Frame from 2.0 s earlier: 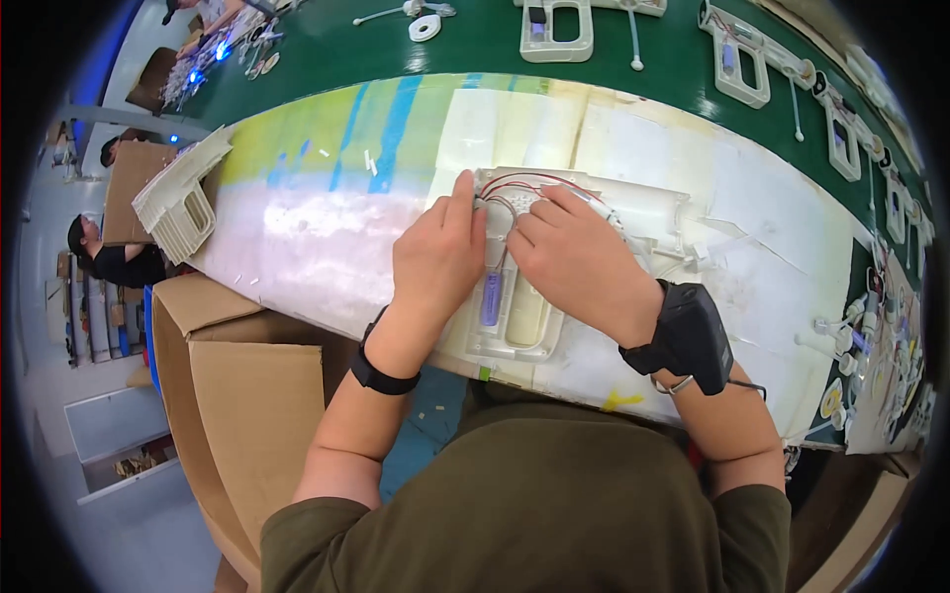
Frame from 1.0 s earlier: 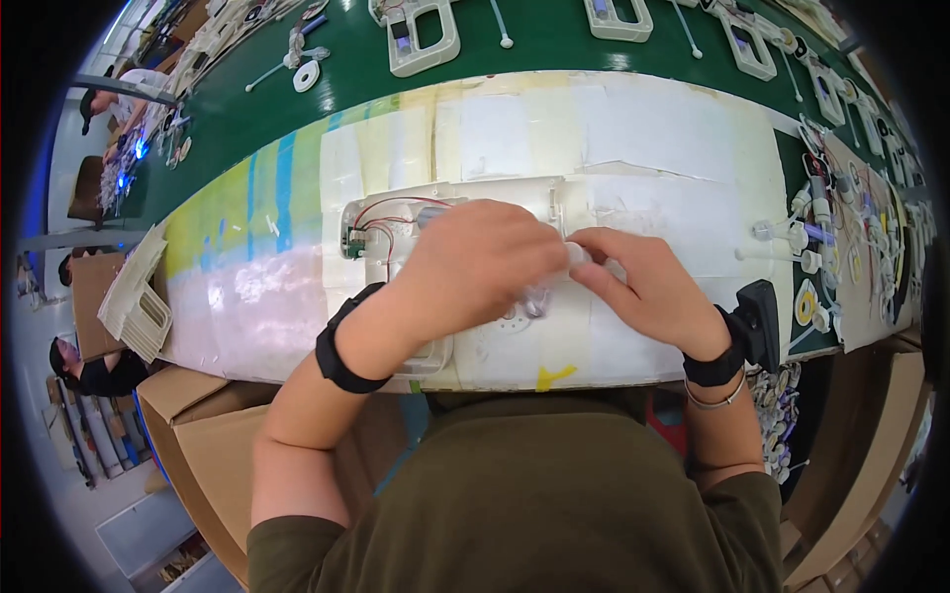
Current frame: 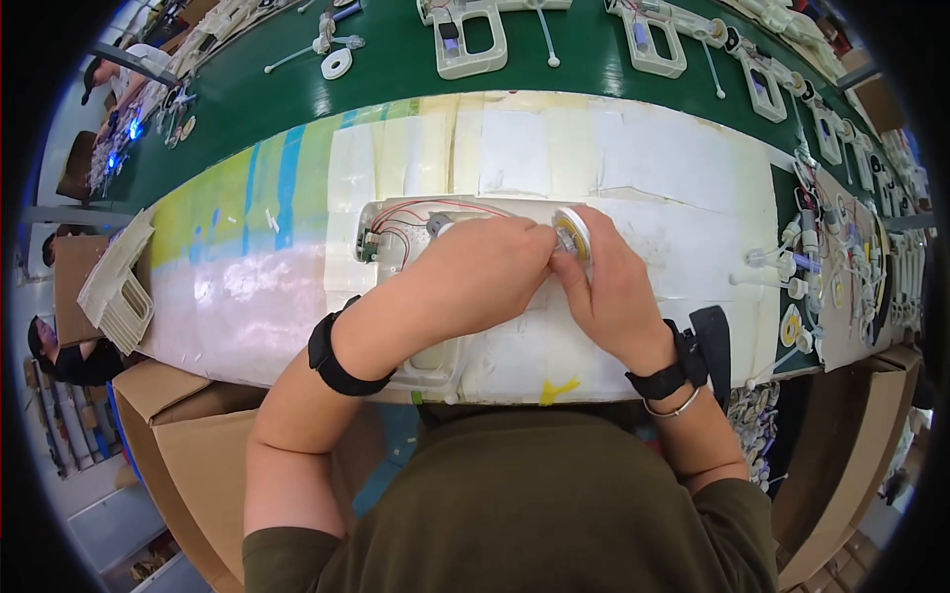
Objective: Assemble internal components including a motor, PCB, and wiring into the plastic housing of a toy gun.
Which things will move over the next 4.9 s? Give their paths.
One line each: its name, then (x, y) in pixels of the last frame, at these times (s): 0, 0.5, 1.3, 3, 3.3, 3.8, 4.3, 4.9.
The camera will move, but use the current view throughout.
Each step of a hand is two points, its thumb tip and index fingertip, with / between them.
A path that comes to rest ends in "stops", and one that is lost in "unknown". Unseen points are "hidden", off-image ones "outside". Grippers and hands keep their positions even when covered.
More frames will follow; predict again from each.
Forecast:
translucent toy gun housing: (445, 252) (469, 270) (471, 271) (481, 287) (470, 276) (472, 290) (471, 290) (486, 267)
wired motor, PCB and battery assembly: (453, 227) (489, 236) (506, 246) (497, 232) (509, 222) (499, 206) (491, 252) (481, 235)
left hand: (549, 275)/(525, 260) (472, 273)/(463, 196) (484, 283)/(463, 203) (501, 245)/(511, 235) (490, 257)/(512, 220) (442, 250)/(442, 230) (451, 323)/(411, 240) (474, 365)/(413, 290)
right hand: (555, 251)/(572, 210) (589, 211)/(615, 222) (602, 204)/(629, 212) (576, 240)/(561, 224) (567, 261)/(552, 242) (516, 238)/(497, 202) (527, 281)/(509, 247) (596, 236)/(593, 219)

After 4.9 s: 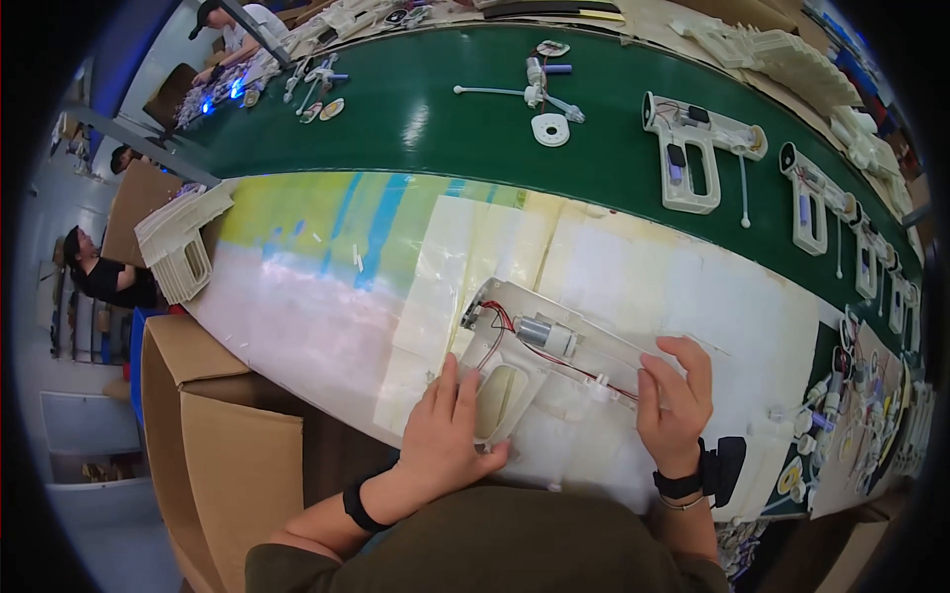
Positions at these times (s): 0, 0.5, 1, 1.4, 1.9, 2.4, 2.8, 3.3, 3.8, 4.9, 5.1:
translucent toy gun housing: (542, 371) (396, 124) (436, 83) stops
wired motor, PCB and battery assembly: (545, 335) (393, 111) (437, 71) stops
translucent toy gun housing: hidden hidden hidden (193, 227) (305, 232) (532, 355) (497, 366) (520, 336) (511, 317) stops
wired motor, PCB and battery assembly: (537, 80) (537, 80) (537, 80) (537, 80) (537, 80) (537, 80) (565, 91) (709, 45) outside (533, 355) (533, 304)
left hand: (503, 446)/(472, 369) (386, 166)/(353, 156) (237, 192)/(211, 171) (199, 219)/(183, 206) (269, 223)/(265, 205) (580, 75)/(580, 64) (596, 56)/(592, 36) outside (900, 461)/(851, 335) (470, 270)/(472, 246) (457, 261)/(459, 227)
right hand: (644, 373)/(647, 359) (649, 365)/(651, 356) (660, 352)/(660, 336) (652, 343)/(652, 338) (653, 351)/(656, 346) (641, 366)/(648, 357) (623, 383)/(632, 370) (634, 376)/(644, 366) outside/(644, 400) (532, 379)/(541, 340) (536, 312)/(555, 286)

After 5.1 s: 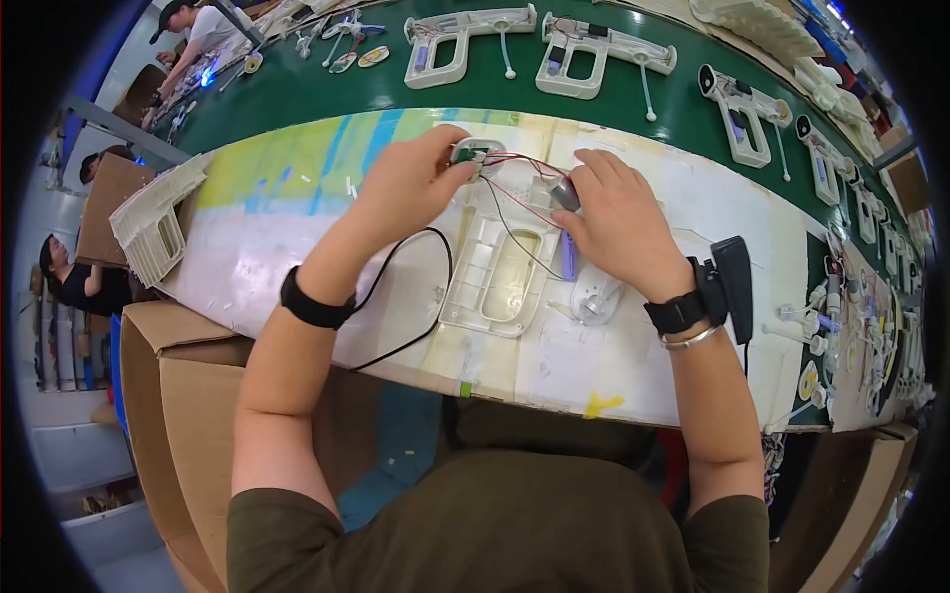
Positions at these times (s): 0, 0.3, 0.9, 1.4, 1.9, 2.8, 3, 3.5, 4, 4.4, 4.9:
translucent toy gun housing: (520, 237) (520, 237) (516, 240) (511, 243) (513, 245) (529, 242) (529, 242) (529, 242) (523, 247) (542, 258) (543, 260)
wired motor, PCB and battery assembly: (561, 194) (552, 196) (553, 192) (543, 198) (546, 199) (557, 198) (562, 198) (520, 197) (511, 197) (529, 210) (551, 227)
left hand: (474, 171)/(472, 143) (454, 180)/(459, 144) (445, 180)/(447, 147) (467, 188)/(470, 155) (463, 198)/(473, 153) (469, 258)/(472, 222) (480, 258)/(482, 232) (476, 249)/(477, 216) (477, 270)/(474, 254) (483, 261)/(504, 229) (469, 289)/(477, 248)
right hand: (557, 216)/(571, 190) (554, 211)/(575, 190) (552, 206)/(572, 186) (544, 213)/(562, 195) (546, 217)/(564, 197) (513, 282)/(515, 267) (519, 259)/(519, 250) (507, 221)/(497, 208) (518, 213)/(510, 212) (513, 232)/(518, 226) (620, 332)/(638, 304)

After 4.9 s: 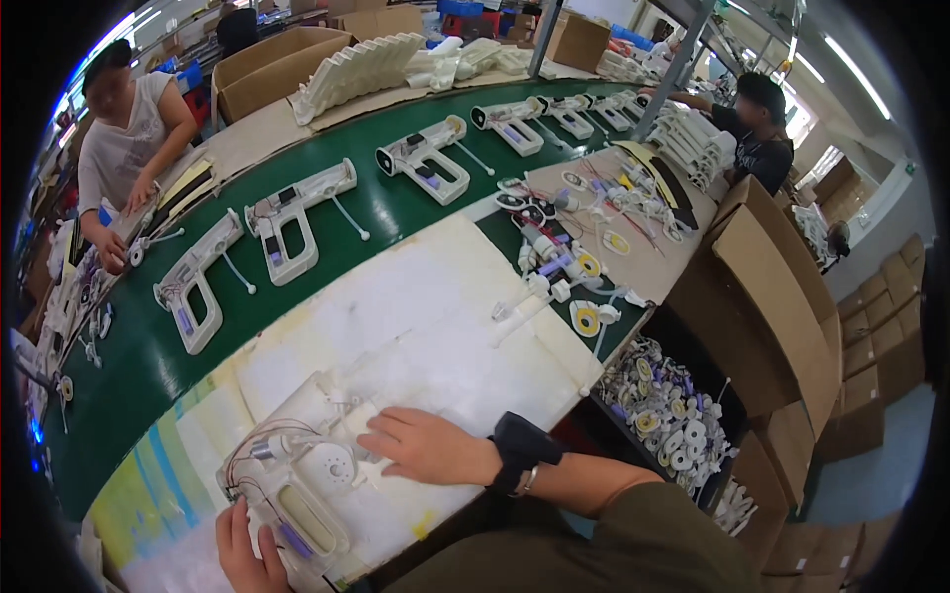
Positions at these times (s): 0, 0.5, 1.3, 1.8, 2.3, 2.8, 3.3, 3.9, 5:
translucent toy gun housing: (297, 467) (286, 484) (286, 484) (286, 484) (295, 475) (294, 478) (294, 478) (292, 487) (296, 479)
left hand: (273, 529)/(253, 499) (306, 476)/(290, 438) (297, 450)/(303, 458) (286, 456)/(259, 414) (304, 476)/(251, 421) (308, 481)/(257, 425) (310, 481)/(259, 427) (286, 459)/(263, 420) (306, 415)/(308, 412)
right hand: (384, 466)/(370, 442) (369, 434)/(361, 430) (329, 403)/(327, 400) (318, 370)/(337, 346) (319, 368)/(351, 353) (330, 375)/(356, 361) (335, 378)/(355, 365) (320, 399)/(315, 373) (339, 419)/(319, 414)

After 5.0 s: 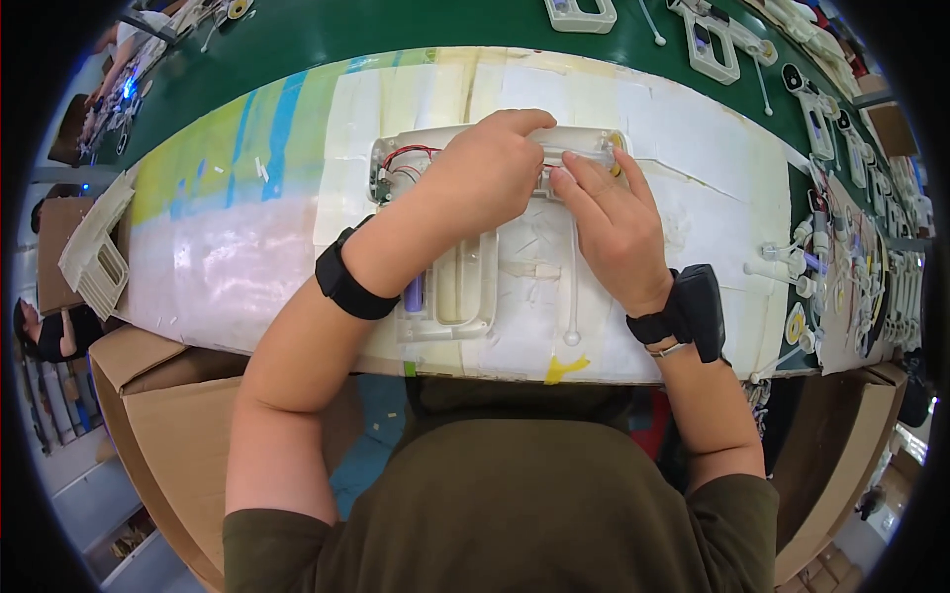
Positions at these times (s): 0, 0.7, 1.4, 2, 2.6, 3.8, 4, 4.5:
translucent toy gun housing: (478, 222) (469, 224) (472, 223) (436, 53) outside stops
wired motor, PCB and battery assembly: (497, 159) (461, 165) (474, 174) outside outside stops
translucent toy gun housing: hidden hidden hidden hidden hidden (406, 191) (502, 215) (510, 206)
left hand: (534, 165)/(533, 165) (445, 183)/(439, 156) (448, 274)/(419, 180) (369, 169)/(331, 68) outside (329, 121)/(334, 115) (437, 21)/(440, 16) outside
right hand: (574, 200)/(561, 177) (495, 172)/(484, 143) (510, 192)/(504, 157) (528, 243)/(513, 225) (524, 202)/(522, 191) (578, 187)/(591, 152) (605, 234)/(618, 190) (581, 244)/(607, 194)

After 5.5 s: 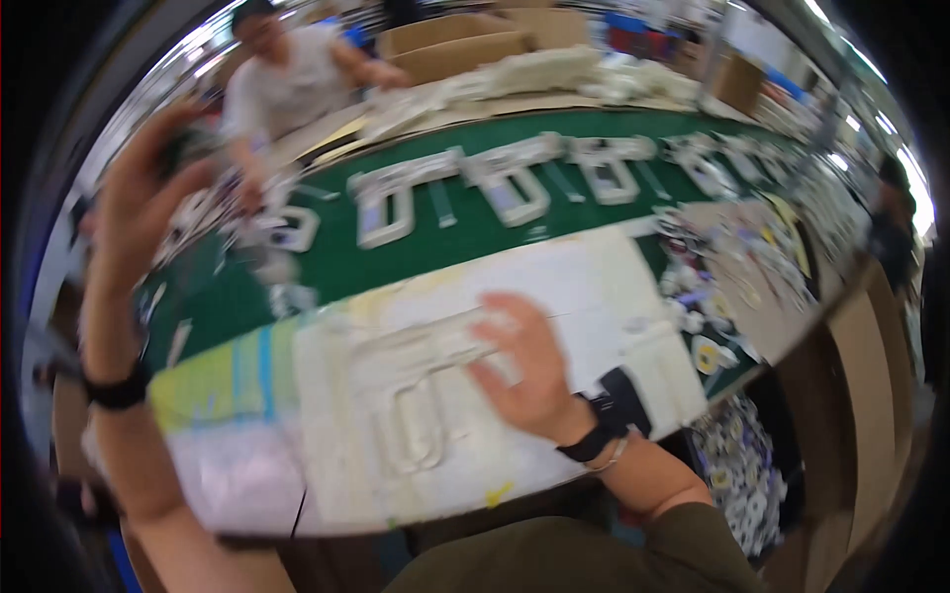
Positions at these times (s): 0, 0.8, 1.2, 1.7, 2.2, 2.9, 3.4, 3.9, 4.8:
wired motor, PCB and battery assembly: (245, 230) (374, 464) (315, 470) (296, 534) (296, 499) (303, 517) (297, 546) (315, 504) (381, 361)
left hand: (198, 170)/(197, 118) (389, 349)/(398, 289) (349, 375)/(339, 308) (355, 391)/(360, 316) (340, 353)/(298, 274) (365, 308)/(328, 221) (332, 352)/(305, 268) (317, 352)/(284, 277) (342, 368)/(327, 351)
right hand: (461, 377)/(472, 324) (492, 411)/(470, 381) (506, 439)/(482, 418) (440, 403)/(425, 396) (397, 464)/(411, 439) (405, 349)/(450, 307) (447, 337)/(447, 314) (366, 449)/(376, 403) (410, 351)/(410, 331)

